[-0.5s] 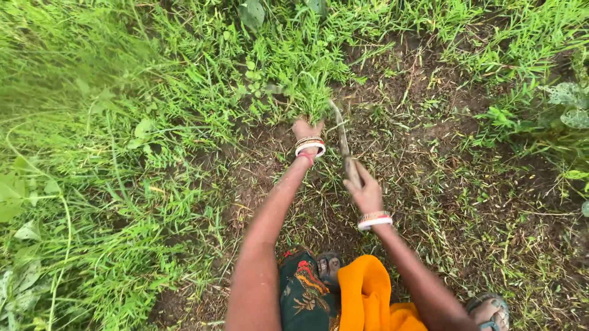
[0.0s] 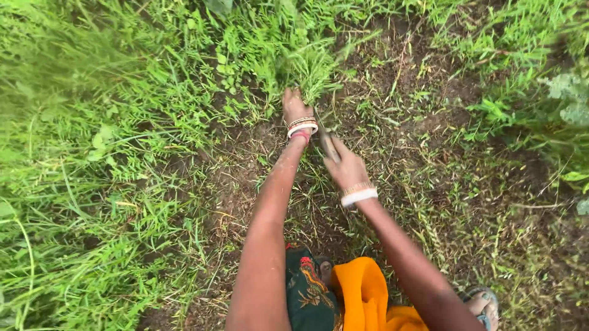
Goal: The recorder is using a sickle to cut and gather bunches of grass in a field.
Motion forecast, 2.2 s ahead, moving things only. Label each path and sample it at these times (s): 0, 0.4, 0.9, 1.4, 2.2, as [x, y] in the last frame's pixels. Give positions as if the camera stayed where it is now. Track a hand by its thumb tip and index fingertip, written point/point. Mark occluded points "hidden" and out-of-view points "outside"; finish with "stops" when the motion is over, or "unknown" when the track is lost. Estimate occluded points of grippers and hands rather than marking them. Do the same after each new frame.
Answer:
curved sickle with wooden handle: [321, 133] [343, 182] [314, 123] [291, 137] [296, 133]
bunch of green grass: [311, 75] [344, 118] [252, 92] [289, 85] [210, 118]
left hand: [309, 107]/[295, 90] [317, 138]/[319, 118] [269, 111]/[254, 103] [276, 107]/[270, 99] [238, 128]/[228, 127]
right hand: [327, 161]/[337, 136] [357, 229]/[365, 201] [322, 166]/[331, 140] [300, 171]/[305, 140] [310, 178]/[318, 152]

